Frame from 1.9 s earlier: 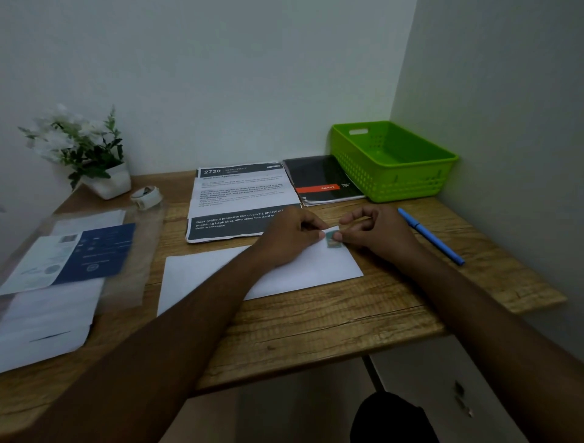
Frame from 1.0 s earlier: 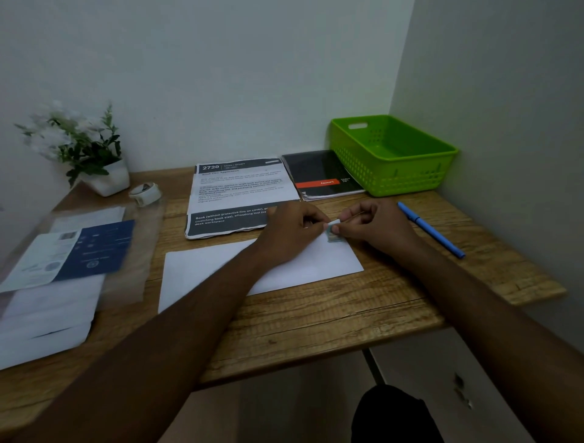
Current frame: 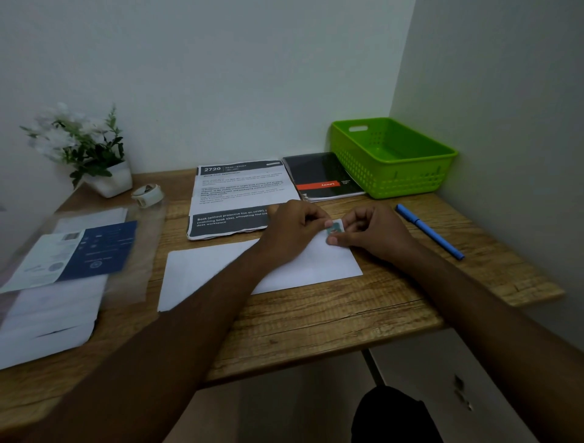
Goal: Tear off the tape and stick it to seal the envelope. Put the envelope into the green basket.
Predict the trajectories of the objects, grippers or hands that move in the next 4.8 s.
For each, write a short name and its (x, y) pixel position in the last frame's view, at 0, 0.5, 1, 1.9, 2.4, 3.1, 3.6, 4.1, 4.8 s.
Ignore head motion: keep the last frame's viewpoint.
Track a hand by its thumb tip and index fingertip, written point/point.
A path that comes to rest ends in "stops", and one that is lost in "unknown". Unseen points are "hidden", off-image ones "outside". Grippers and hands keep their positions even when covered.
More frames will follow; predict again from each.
white envelope with stamp: (259, 268) (257, 273) (259, 274) (257, 274) (260, 270) (278, 227) (392, 129) (441, 134) (418, 155)
left hand: (331, 218)/(332, 224) (324, 224)/(331, 198) (326, 223)/(334, 201) (321, 224)/(332, 211) (312, 228)/(321, 222) (316, 280)/(318, 270) (437, 235)/(407, 185) (426, 179)/(411, 164) (381, 175)/(374, 164)
right hand: (328, 243)/(338, 233) (332, 221)/(332, 236) (325, 231)/(335, 241) (332, 223)/(332, 239) (330, 233)/(334, 240) (357, 203)/(360, 205) (455, 180)/(449, 188) (479, 156)/(470, 165) (424, 147)/(433, 156)

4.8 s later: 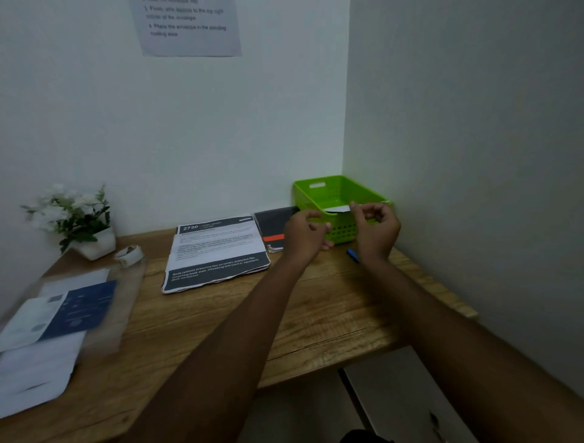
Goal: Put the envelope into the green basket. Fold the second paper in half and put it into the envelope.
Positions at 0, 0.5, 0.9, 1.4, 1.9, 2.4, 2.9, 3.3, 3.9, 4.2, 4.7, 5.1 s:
printed paper sheet numbered 2720: (216, 250) (210, 250) (205, 248) (203, 251) (205, 251) (204, 258) (207, 307) (213, 314) (235, 303) (236, 307) (231, 304) (232, 315)
left hand: (325, 226)/(319, 217) (227, 273)/(229, 269) (206, 288)/(211, 285) (206, 288)/(212, 279) (211, 295)/(216, 291) (208, 296)/(213, 288) (163, 396)/(165, 377) (154, 343)/(155, 335) (195, 282)/(179, 260) (198, 285)/(177, 254) (187, 283)/(173, 245) (163, 291)/(186, 279)
right hand: (354, 203)/(361, 209) (240, 269)/(241, 258) (225, 269)/(228, 267) (224, 264)/(227, 264) (225, 277)/(232, 276) (231, 273)/(233, 271) (254, 354)/(246, 346) (254, 309)/(250, 305) (255, 261)/(257, 240) (255, 262)/(256, 238) (263, 260)/(257, 229) (253, 258)/(253, 265)

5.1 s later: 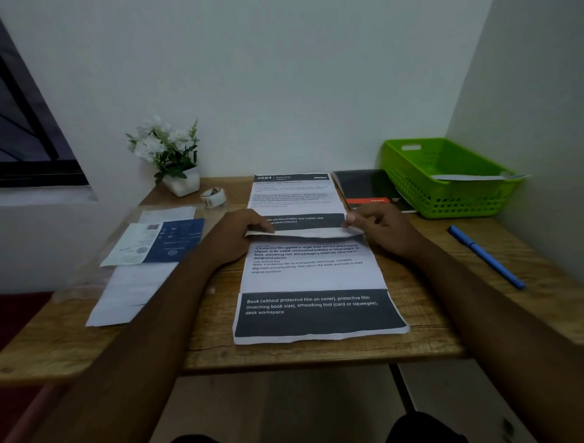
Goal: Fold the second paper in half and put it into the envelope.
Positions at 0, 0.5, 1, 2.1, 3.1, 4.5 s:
left hand: (248, 238)/(270, 230) (275, 223)/(273, 237) (285, 255)/(277, 230) (279, 252)/(281, 237) (288, 274)/(289, 247) (276, 278)/(273, 249)
right hand: (345, 220)/(343, 227) (312, 247)/(299, 233) (345, 249)/(340, 230) (351, 248)/(347, 239) (312, 274)/(303, 254) (345, 275)/(331, 245)

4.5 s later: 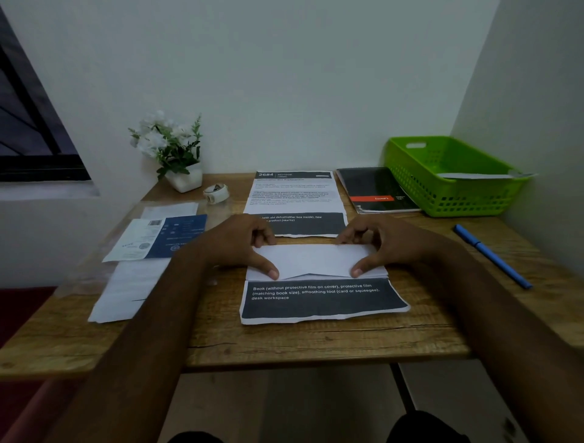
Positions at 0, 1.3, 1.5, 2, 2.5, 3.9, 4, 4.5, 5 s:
printed paper sheet numbered 2720: (319, 279) (315, 262) (312, 263) (312, 264) (317, 263) stops
left hand: (279, 275)/(277, 246) (289, 267)/(290, 251) (293, 272)/(294, 246) (289, 275)/(291, 243) (278, 268)/(282, 244) (266, 274)/(278, 256) (267, 276)/(280, 262) (149, 292)/(151, 274) (123, 280)/(120, 271)
right hand: (349, 273)/(336, 243) (337, 253)/(332, 251) (315, 270)/(306, 254) (327, 275)/(318, 251) (369, 269)/(360, 242) (369, 269)/(365, 239) (362, 272)/(357, 240) (223, 316)/(213, 292) (150, 303)/(154, 290)

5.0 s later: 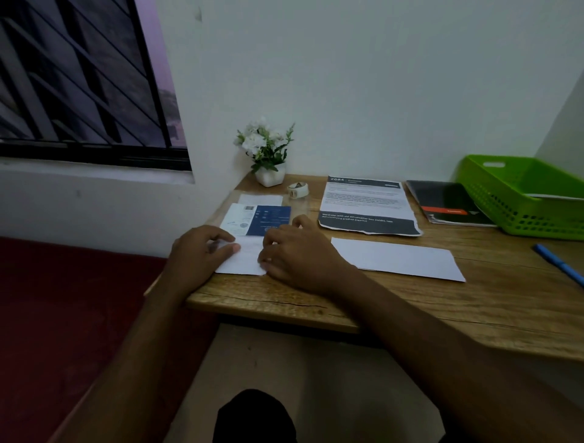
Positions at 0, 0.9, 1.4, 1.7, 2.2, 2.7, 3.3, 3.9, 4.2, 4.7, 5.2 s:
printed paper sheet numbered 2720: (395, 258) (395, 258) (395, 258) (395, 258) (395, 258) (395, 258) (395, 258) (395, 258) (395, 258) (395, 258) (399, 245)
white envelope with yellow flap strip: (246, 247) (243, 243) (244, 241) (250, 239) (247, 235) (255, 229) (365, 214) (364, 211) (363, 203) (348, 199) (318, 191)
left hand: (237, 246)/(233, 239) (247, 260)/(244, 243) (243, 259)/(241, 240) (247, 262)/(240, 233) (253, 276)/(234, 212) (251, 255)/(239, 221) (344, 200)/(335, 196) (388, 240)/(387, 177) (385, 230)/(389, 176) (365, 221)/(368, 174) (336, 209)/(336, 168)
right hand: (260, 265)/(259, 257) (251, 246)/(251, 246) (249, 250)/(251, 245) (263, 250)/(262, 243) (266, 236)/(265, 231) (295, 222)/(294, 215) (462, 213)/(438, 194) (422, 206)/(421, 203) (418, 198)/(411, 195) (422, 204)/(421, 206) (436, 245)/(437, 239)

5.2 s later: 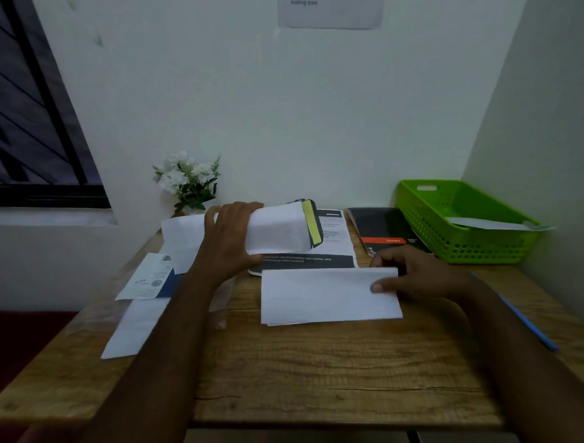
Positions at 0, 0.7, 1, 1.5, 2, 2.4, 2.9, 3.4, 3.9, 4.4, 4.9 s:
printed paper sheet numbered 2720: (330, 295) (373, 217) (374, 218) (380, 220) (380, 235) (387, 236) (370, 232) (350, 238) (354, 241) hidden hidden
white envelope with yellow flap strip: (241, 236) (240, 235) (239, 235) (243, 233) (248, 232) (261, 241) (263, 245) (265, 245) (269, 248) (285, 253) (284, 252)
left hand: (264, 254)/(261, 208) (263, 256)/(260, 205) (265, 254)/(258, 203) (267, 257)/(263, 202) (266, 258)/(270, 204) (274, 268)/(287, 215) (289, 270)/(286, 210) (291, 269)/(287, 212) (298, 275)/(294, 214) (314, 281)/(309, 217) (314, 279)/(321, 224)
right hand: (371, 290)/(372, 282) (411, 219)/(415, 210) (414, 218)/(417, 205) (419, 218)/(424, 206) (421, 219)/(423, 210) (423, 217)/(428, 206) (410, 220)/(415, 211) (385, 228)/(375, 223) (378, 236)/(376, 238) (353, 254)/(350, 243) (367, 235)/(353, 239)

